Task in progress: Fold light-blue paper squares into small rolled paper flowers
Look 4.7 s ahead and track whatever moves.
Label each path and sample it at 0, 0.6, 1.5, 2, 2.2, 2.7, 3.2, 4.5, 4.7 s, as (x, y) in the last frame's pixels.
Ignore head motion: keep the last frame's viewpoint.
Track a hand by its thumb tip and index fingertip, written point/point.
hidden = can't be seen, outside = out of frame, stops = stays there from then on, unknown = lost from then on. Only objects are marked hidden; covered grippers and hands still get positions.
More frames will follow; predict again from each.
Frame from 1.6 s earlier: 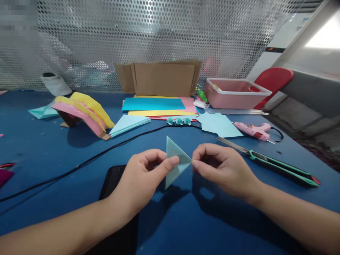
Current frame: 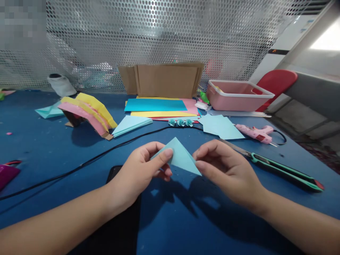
light-blue folded paper: (178, 156) (183, 161) (182, 172) (182, 173) (182, 172) (182, 169) (180, 169) (183, 180) (183, 161)
left hand: (178, 150)/(170, 158) (186, 165)/(178, 156) (183, 168)/(174, 150) (185, 175)/(180, 158) (191, 182)/(181, 158) (188, 175)/(178, 155) (186, 176)/(178, 156) (186, 186)/(182, 163) (180, 160)/(164, 151)
right hand: (195, 162)/(200, 161) (199, 174)/(190, 179) (189, 174)/(194, 177) (184, 173)/(199, 178) (185, 173)/(201, 178) (187, 167)/(192, 159) (184, 180)/(191, 177) (190, 171)/(188, 160) (194, 160)/(197, 152)

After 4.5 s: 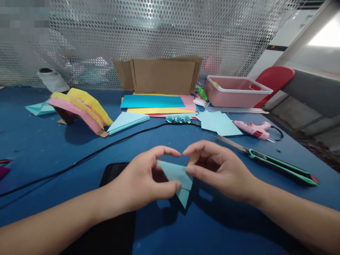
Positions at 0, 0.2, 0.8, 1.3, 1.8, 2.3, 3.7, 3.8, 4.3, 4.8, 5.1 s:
light-blue folded paper: (178, 178) (178, 158) (175, 157) (178, 160) (179, 166) (178, 171) (179, 159) (178, 159) (177, 166) (177, 177) (176, 173)
left hand: (182, 185)/(179, 160) (176, 157)/(159, 148) (179, 161)/(168, 153) (179, 168)/(170, 158) (176, 161)/(172, 156) (178, 163)/(171, 155) (190, 178)/(180, 163) (191, 180)/(179, 165) (190, 190)/(176, 171) (188, 196)/(178, 186) (175, 176)/(184, 169)
right hand: (186, 169)/(185, 158) (190, 158)/(193, 148) (183, 166)/(190, 158) (184, 161)/(188, 166) (193, 168)/(182, 175) (200, 183)/(187, 184) (182, 169)/(189, 176) (179, 168)/(187, 177) (180, 172)/(191, 178) (182, 173)/(190, 181) (195, 176)/(186, 184)

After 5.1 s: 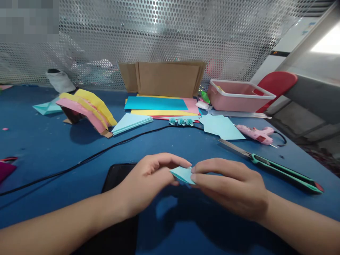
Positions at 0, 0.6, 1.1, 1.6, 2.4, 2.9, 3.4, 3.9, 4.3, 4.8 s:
light-blue folded paper: (183, 175) (179, 188) (181, 185) (186, 185) (187, 179) (187, 182) (187, 194) (189, 190) (191, 169) (182, 164)
left hand: (182, 178)/(191, 171) (186, 173)/(190, 168) (185, 171)/(180, 169) (189, 175)/(182, 175) (186, 171)/(177, 172) (187, 172)/(185, 169) (190, 180)/(181, 176) (189, 179)/(181, 180) (186, 164)/(173, 166) (185, 166)/(177, 156)
right hand: (202, 179)/(194, 186) (197, 185)/(185, 195) (192, 173)/(194, 181) (191, 172)/(193, 179) (194, 166)/(198, 176) (193, 167)/(194, 179) (190, 175)/(192, 186) (190, 174)/(193, 184) (188, 181)/(198, 175) (199, 163)/(192, 166)

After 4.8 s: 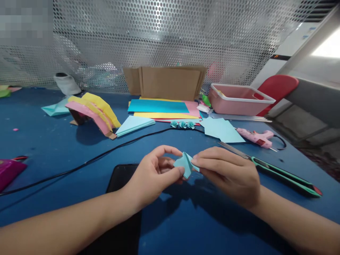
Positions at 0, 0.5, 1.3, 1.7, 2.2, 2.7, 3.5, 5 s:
light-blue folded paper: (185, 165) (183, 164) (187, 161) (185, 162) (191, 176) (184, 165) (187, 168) (189, 173)
left hand: (187, 167)/(180, 157) (186, 163)/(184, 156) (188, 167)/(187, 152) (189, 167)/(187, 155) (195, 179)/(195, 169) (186, 165)/(180, 155) (190, 168)/(184, 160) (193, 172)/(182, 163)
right hand: (200, 164)/(193, 167) (200, 170)/(187, 173) (201, 155)/(198, 157) (191, 164)/(199, 175) (195, 170)/(204, 178) (192, 172)/(194, 162) (194, 171)/(189, 165) (202, 172)/(194, 169)

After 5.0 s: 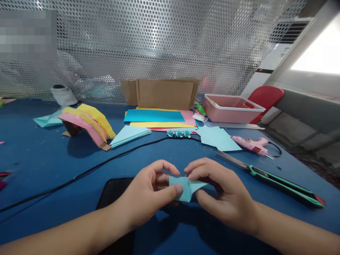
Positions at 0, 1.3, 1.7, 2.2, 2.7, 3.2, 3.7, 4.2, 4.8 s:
light-blue folded paper: (185, 188) (178, 184) (179, 190) (181, 188) (181, 189) (180, 194) (175, 187) (176, 175) (179, 191)
left hand: (189, 187)/(177, 177) (183, 189)/(179, 173) (186, 195)/(186, 186) (184, 190)/(183, 176) (188, 193)/(183, 179) (186, 193)/(177, 187) (183, 182)/(173, 173) (181, 175)/(175, 157) (191, 198)/(187, 182)
right hand: (199, 187)/(190, 184) (191, 180)/(184, 187) (184, 179)/(191, 190) (182, 186)/(192, 194) (182, 186)/(195, 195) (184, 187)/(189, 193) (186, 186)/(193, 198) (188, 185)/(184, 186) (188, 188)/(194, 195)

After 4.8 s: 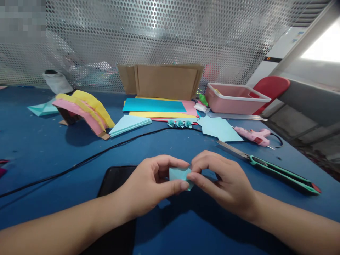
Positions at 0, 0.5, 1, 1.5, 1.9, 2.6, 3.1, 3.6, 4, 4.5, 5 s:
light-blue folded paper: (181, 178) (181, 175) (180, 176) (181, 182) (178, 176) (181, 174) (185, 176) (177, 176) (179, 179) (179, 174) (181, 169)
left hand: (193, 184)/(188, 170) (189, 175)/(186, 168) (190, 179)/(186, 170) (190, 181)/(189, 172) (186, 173)/(187, 158) (185, 166)/(176, 162) (190, 176)/(185, 169) (183, 173)/(182, 168) (187, 172)/(182, 170) (183, 165)/(185, 164) (191, 175)/(185, 163)
right hand: (190, 175)/(196, 182) (191, 175)/(196, 175) (189, 172)/(196, 183) (191, 179)/(196, 188) (200, 160)/(206, 169) (187, 180)/(191, 185) (190, 162)/(193, 177) (186, 176)/(187, 185) (184, 186)/(189, 186) (183, 181)/(192, 182) (183, 180)/(196, 181)

